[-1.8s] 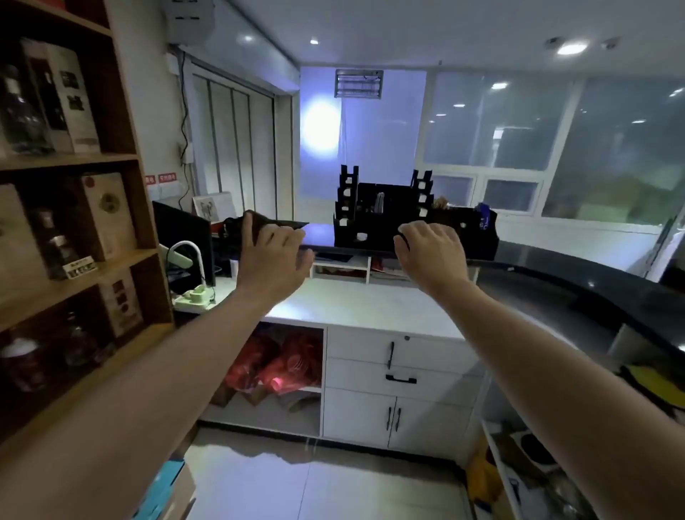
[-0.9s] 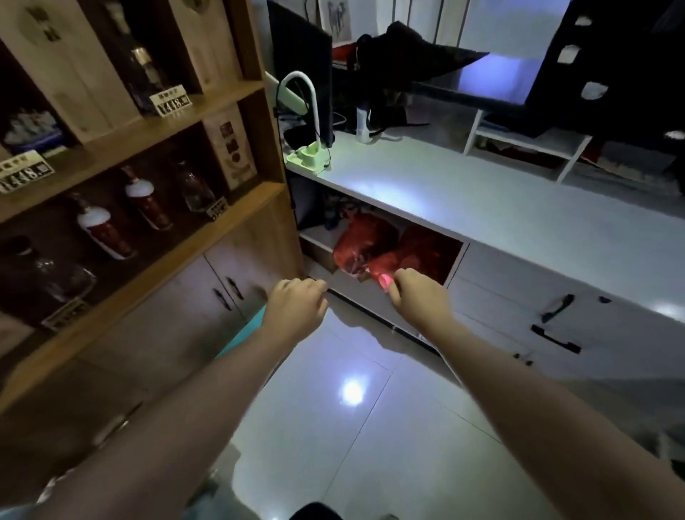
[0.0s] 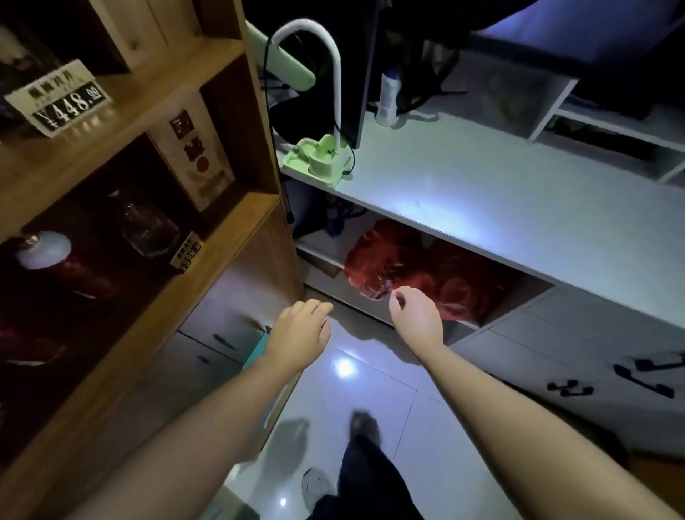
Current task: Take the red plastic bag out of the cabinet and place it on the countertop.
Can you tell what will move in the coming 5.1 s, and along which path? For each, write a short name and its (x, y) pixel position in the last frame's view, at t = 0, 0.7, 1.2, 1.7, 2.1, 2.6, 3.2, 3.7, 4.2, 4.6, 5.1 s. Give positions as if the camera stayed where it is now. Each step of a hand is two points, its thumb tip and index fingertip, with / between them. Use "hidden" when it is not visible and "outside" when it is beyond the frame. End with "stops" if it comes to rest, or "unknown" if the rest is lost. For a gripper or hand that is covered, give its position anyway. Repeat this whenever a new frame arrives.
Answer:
round red plastic bag: (380, 257) (380, 257) (373, 257) (355, 261) (367, 363) (553, 477) outside outside outside outside outside
left hand: (326, 319)/(330, 303) (335, 281)/(338, 278) (333, 281)/(335, 280) (329, 265)/(330, 265) (376, 295)/(380, 290) (617, 447)/(599, 431) outside outside outside outside outside
right hand: (397, 299)/(393, 304) (375, 265)/(385, 260) (376, 258)/(382, 249) (379, 255)/(372, 250) (401, 309)/(401, 308) (669, 488)/(656, 468) outside unknown

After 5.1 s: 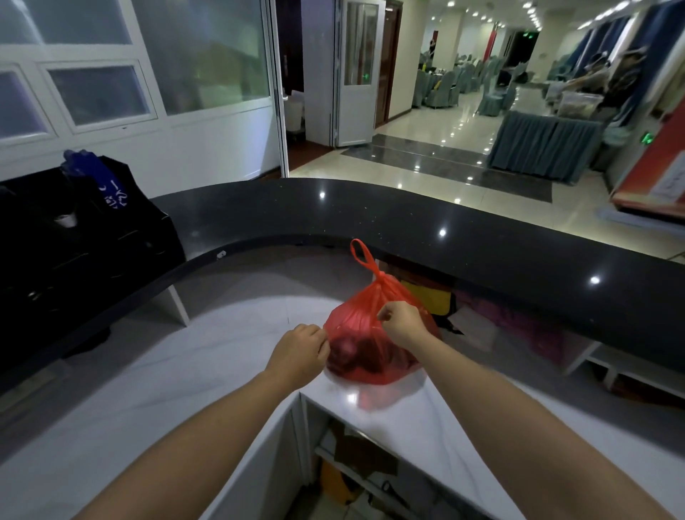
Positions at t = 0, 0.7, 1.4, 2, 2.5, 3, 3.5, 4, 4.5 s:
left hand: (323, 339)/(322, 344) outside unknown
right hand: (391, 323)/(379, 323) (330, 477)/(344, 500) unknown

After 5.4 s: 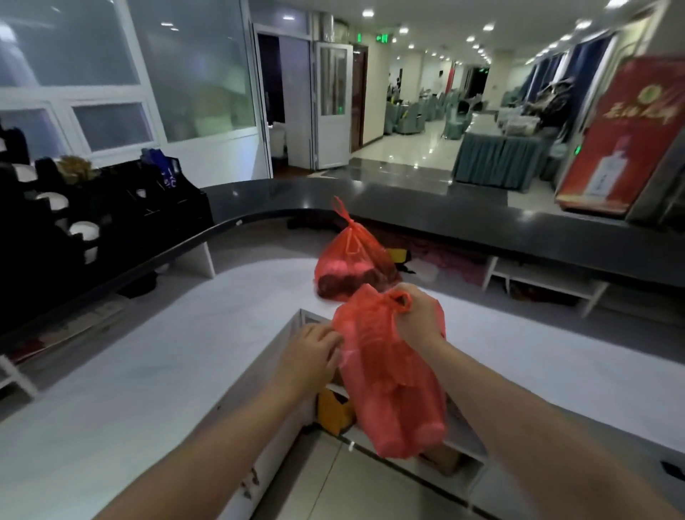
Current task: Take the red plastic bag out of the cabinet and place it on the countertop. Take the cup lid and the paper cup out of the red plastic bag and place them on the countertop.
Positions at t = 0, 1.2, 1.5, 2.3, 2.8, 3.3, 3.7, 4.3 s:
long red plastic bag of cups: (391, 370) (436, 274) (416, 227) stops
left hand: (337, 346)/(339, 341) (422, 262)/(427, 265) (427, 240)/(428, 244) (352, 223)/(354, 219) (352, 231)/(351, 226) (353, 233)/(352, 229) (344, 231)/(346, 229) (342, 233)/(342, 233)
right hand: (400, 306)/(394, 306) (463, 259)/(456, 253) (458, 225)/(450, 223) (356, 224)/(356, 216) (358, 233)/(355, 230) (355, 237)/(353, 238) (363, 237)/(360, 235) (360, 241)/(360, 239)

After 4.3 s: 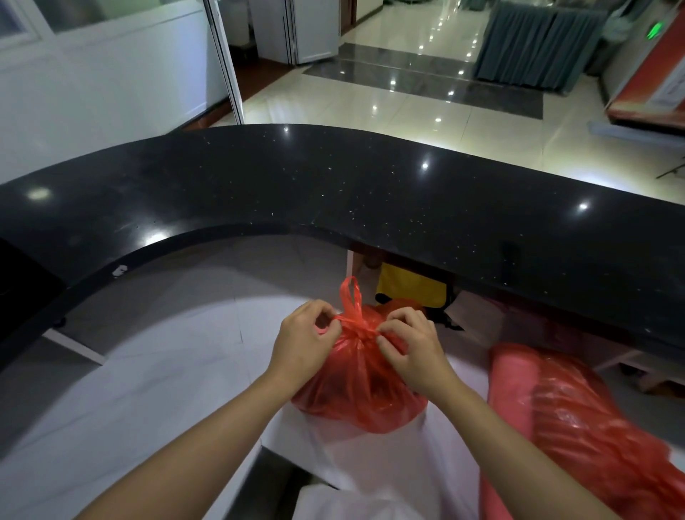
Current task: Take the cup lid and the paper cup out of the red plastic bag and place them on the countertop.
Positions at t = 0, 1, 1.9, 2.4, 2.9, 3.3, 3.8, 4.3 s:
round red plastic bag: (359, 375) (351, 361) (351, 358) (344, 357) (340, 372) (347, 367) (346, 366) (365, 377)
left hand: (336, 323)/(335, 324) (281, 305)/(287, 300) (300, 336)/(300, 335) (303, 325)/(302, 300) (306, 347)/(313, 332) (243, 338)/(249, 318) (318, 341)/(321, 312) (329, 371)/(325, 346)
right hand: (376, 339)/(376, 333) (419, 351)/(404, 344) (387, 330)/(377, 309) (394, 329)/(392, 310) (405, 386)/(393, 378) (454, 387)/(444, 366) (346, 384)/(342, 356) (385, 405)/(394, 408)

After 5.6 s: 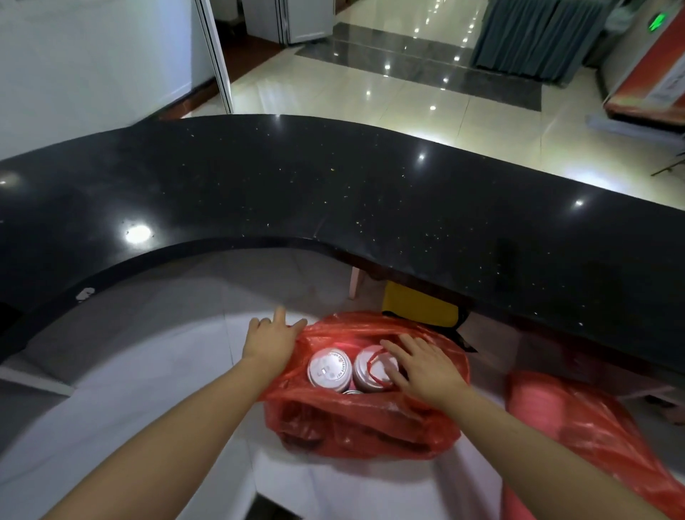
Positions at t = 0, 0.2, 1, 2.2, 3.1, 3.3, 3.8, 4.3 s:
round red plastic bag: (364, 391) (365, 397) (370, 403) (365, 391) (337, 352) stops
stack of white cup lids: (330, 370) (330, 370) (327, 375) (322, 344) outside outside outside outside
left hand: (286, 335)/(303, 315) (291, 336)/(306, 321) (305, 361)/(325, 345) (290, 348)/(305, 339) outside outside outside outside
right hand: (387, 363)/(384, 340) (389, 358)/(388, 343) (326, 367)/(322, 348) (316, 378)/(311, 321) outside outside outside outside

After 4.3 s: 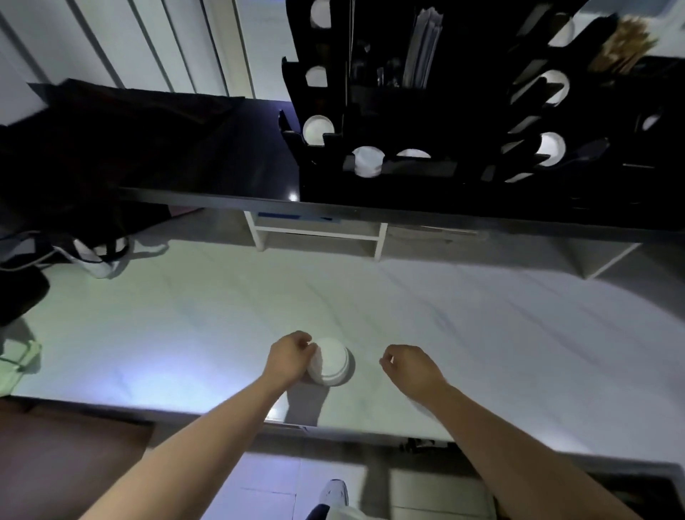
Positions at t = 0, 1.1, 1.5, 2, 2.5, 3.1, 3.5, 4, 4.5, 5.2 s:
left hand: (312, 345)/(311, 344) outside outside outside outside outside outside outside outside outside
right hand: (386, 359)/(390, 368) outside outside outside outside outside outside outside outside outside

